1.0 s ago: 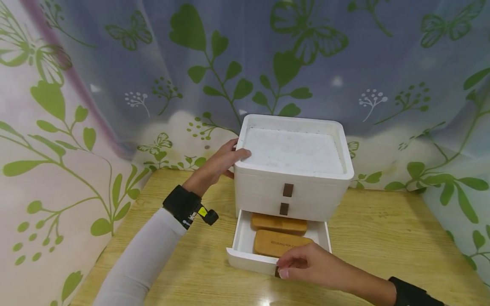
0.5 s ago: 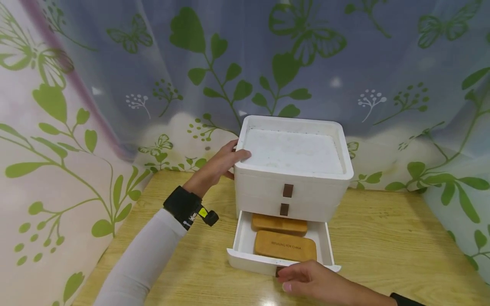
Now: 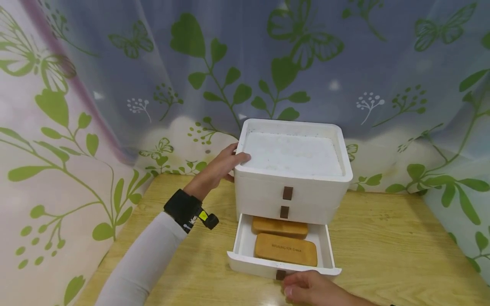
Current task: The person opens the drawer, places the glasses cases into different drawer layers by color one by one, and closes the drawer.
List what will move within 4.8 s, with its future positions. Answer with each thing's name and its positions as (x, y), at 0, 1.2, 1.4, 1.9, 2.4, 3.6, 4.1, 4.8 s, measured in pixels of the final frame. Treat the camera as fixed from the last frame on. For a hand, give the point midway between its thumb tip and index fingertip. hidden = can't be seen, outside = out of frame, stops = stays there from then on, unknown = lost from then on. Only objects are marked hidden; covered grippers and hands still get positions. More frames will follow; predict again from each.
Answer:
white plastic drawer with brown pull tab: (282, 264) (282, 264) (282, 264) (282, 261) (282, 258) (282, 237) (282, 231) (281, 225)
right hand: (283, 282) (274, 278) (276, 277) (278, 274) (278, 271) (279, 249) (279, 242) (279, 234)

